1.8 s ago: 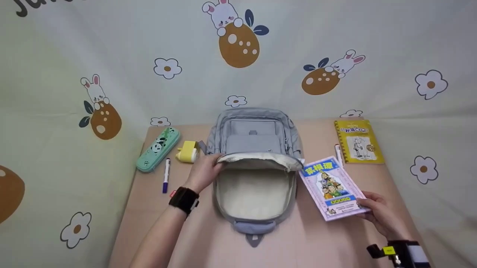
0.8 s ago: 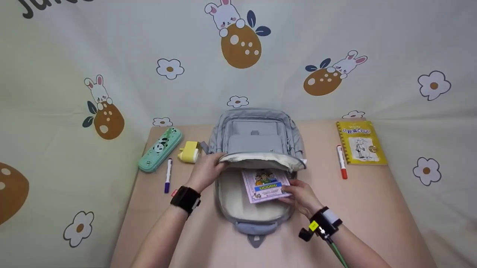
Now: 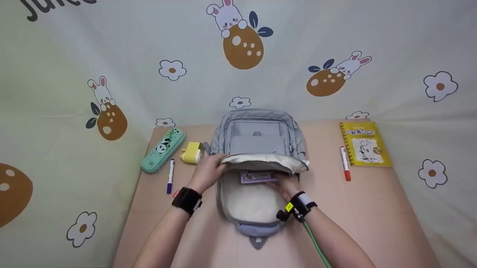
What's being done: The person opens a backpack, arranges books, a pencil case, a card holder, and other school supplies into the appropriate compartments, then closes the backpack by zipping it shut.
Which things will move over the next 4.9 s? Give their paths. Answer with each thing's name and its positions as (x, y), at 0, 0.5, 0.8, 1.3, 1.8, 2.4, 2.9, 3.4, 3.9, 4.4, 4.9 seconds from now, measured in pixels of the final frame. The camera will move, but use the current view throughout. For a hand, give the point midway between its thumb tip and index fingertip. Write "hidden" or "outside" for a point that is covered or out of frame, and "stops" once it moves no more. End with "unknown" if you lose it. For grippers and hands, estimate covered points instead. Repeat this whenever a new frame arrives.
yellow diary book: (365, 144) (365, 144) (365, 144) (365, 144) (365, 144) (366, 143) (365, 144) (367, 150) (369, 158) (371, 168) (375, 179)
right hand: (272, 173) (272, 174) (284, 180) (324, 179) (349, 176) (353, 170) (350, 168) (352, 174) (356, 185) (358, 197) (362, 208)

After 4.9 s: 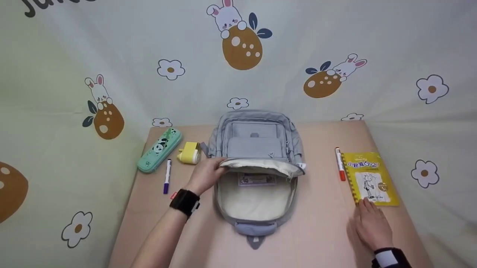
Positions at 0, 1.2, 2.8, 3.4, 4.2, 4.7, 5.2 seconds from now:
yellow diary book: (370, 179) (368, 179) (370, 174) (342, 192) (287, 206) (265, 187) (257, 179)
right hand: (357, 208) (378, 199) (392, 188) (360, 201) (305, 205) (279, 192) (270, 179)

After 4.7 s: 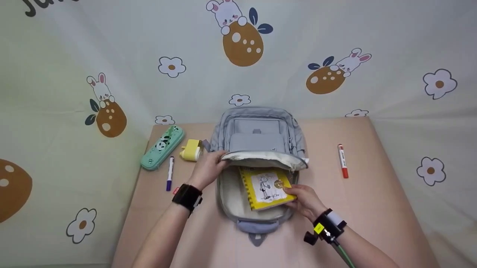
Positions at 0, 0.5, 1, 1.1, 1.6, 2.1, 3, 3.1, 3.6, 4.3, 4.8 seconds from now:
yellow diary book: (266, 185) (259, 177) (257, 174) (257, 174) (258, 174) (258, 177) (258, 177) (258, 177) hidden hidden hidden
left hand: (229, 160) (228, 160) (228, 160) (228, 160) (228, 161) (228, 162) (228, 164) (228, 165) (228, 183) (228, 198) (232, 203)
right hand: (281, 189) (272, 176) (270, 169) (271, 168) (271, 170) (283, 174) (286, 171) (286, 175) (289, 194) (284, 204) (282, 207)

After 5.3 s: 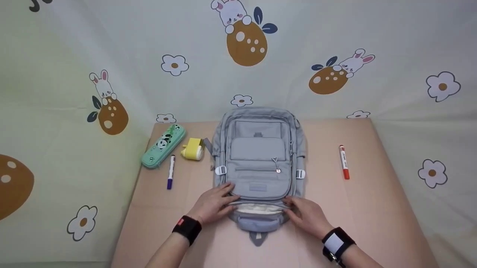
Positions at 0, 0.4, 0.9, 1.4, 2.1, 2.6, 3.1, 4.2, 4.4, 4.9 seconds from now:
left hand: (235, 204) (236, 204) (210, 165) (212, 169) (211, 172) (210, 178) (209, 183) (210, 179) (211, 180) (209, 184)
right hand: (281, 207) (281, 207) (265, 207) (245, 214) (239, 216) (239, 215) (239, 215) (224, 209) stops

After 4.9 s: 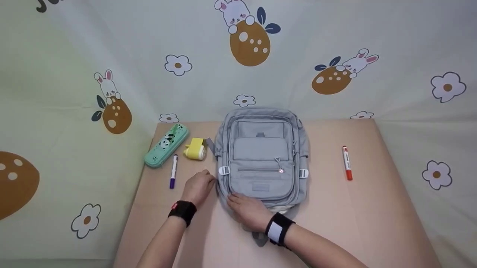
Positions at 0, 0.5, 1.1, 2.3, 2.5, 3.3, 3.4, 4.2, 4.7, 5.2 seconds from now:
left hand: (212, 183) (213, 194) (214, 193) (218, 210) (221, 212) (221, 213) (221, 213) (230, 221) (234, 222) (233, 223)
right hand: (227, 207) (227, 208) (245, 215) (249, 216) (249, 216) (279, 212) (283, 212) (283, 213) (283, 213) (289, 210)

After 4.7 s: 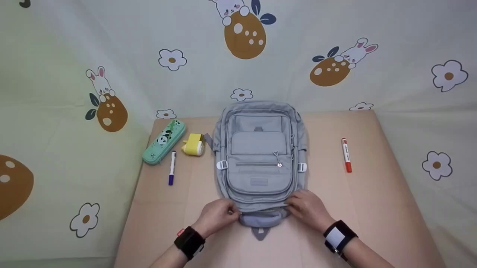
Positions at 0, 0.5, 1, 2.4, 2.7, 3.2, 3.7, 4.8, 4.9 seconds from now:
left hand: (234, 218) (232, 218) (240, 219) (232, 206) (231, 207) (231, 207) (231, 207) (246, 209) (253, 208)
right hand: (282, 207) (288, 204) (287, 203) (286, 203) (284, 204) (261, 212) (269, 210) (296, 208) (296, 208)

